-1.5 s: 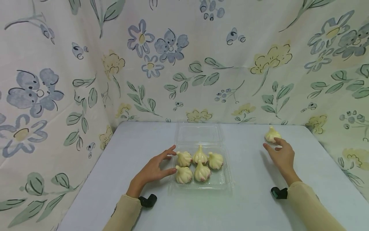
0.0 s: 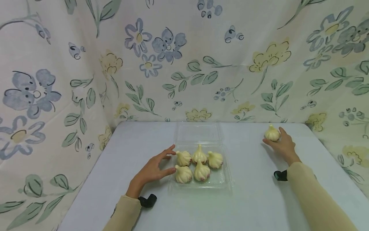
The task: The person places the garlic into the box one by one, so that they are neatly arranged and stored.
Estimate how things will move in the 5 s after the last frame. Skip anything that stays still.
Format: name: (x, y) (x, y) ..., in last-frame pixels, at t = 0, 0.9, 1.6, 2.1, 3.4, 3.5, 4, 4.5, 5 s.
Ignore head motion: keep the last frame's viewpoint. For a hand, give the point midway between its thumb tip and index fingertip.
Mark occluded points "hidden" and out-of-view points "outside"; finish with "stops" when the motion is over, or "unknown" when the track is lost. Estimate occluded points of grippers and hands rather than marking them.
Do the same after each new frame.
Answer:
white garlic bulb: (272, 134) (271, 135) (273, 134) (267, 132) (248, 134) (247, 135) (242, 141) (237, 145) (232, 150)
right hand: (274, 133) (273, 135) (275, 134) (270, 132) (251, 135) (250, 136) (244, 141) (239, 146) (234, 151)

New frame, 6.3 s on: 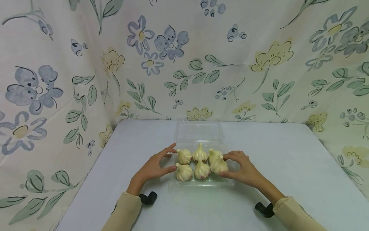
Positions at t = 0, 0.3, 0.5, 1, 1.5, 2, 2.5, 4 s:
right hand: (220, 168) (219, 171) (219, 172) (217, 174) (217, 173) (218, 170) (224, 155) (224, 135)

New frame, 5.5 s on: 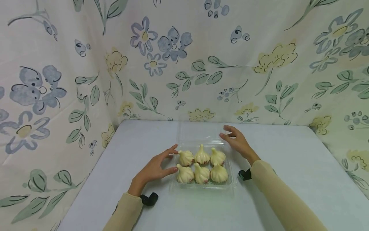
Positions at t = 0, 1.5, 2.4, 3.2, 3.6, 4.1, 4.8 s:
right hand: (222, 131) (226, 132) (230, 145) (232, 156) (233, 157) (233, 159) (236, 158)

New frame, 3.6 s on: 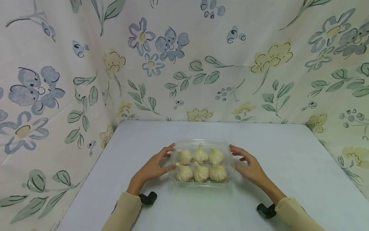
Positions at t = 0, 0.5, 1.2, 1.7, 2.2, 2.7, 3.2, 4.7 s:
white garlic bulb: (217, 173) (217, 173) (217, 173) (217, 173) (217, 173) (217, 165) (216, 161) (217, 155)
clear plastic clamshell box: (201, 163) (201, 164) (201, 164) (201, 164) (201, 164) (200, 157) (200, 152) (202, 147)
left hand: (176, 159) (169, 154) (173, 163) (173, 165) (173, 163) (174, 160) (174, 156) (175, 159)
right hand: (231, 156) (231, 157) (234, 156) (231, 167) (229, 170) (228, 165) (227, 161) (229, 160)

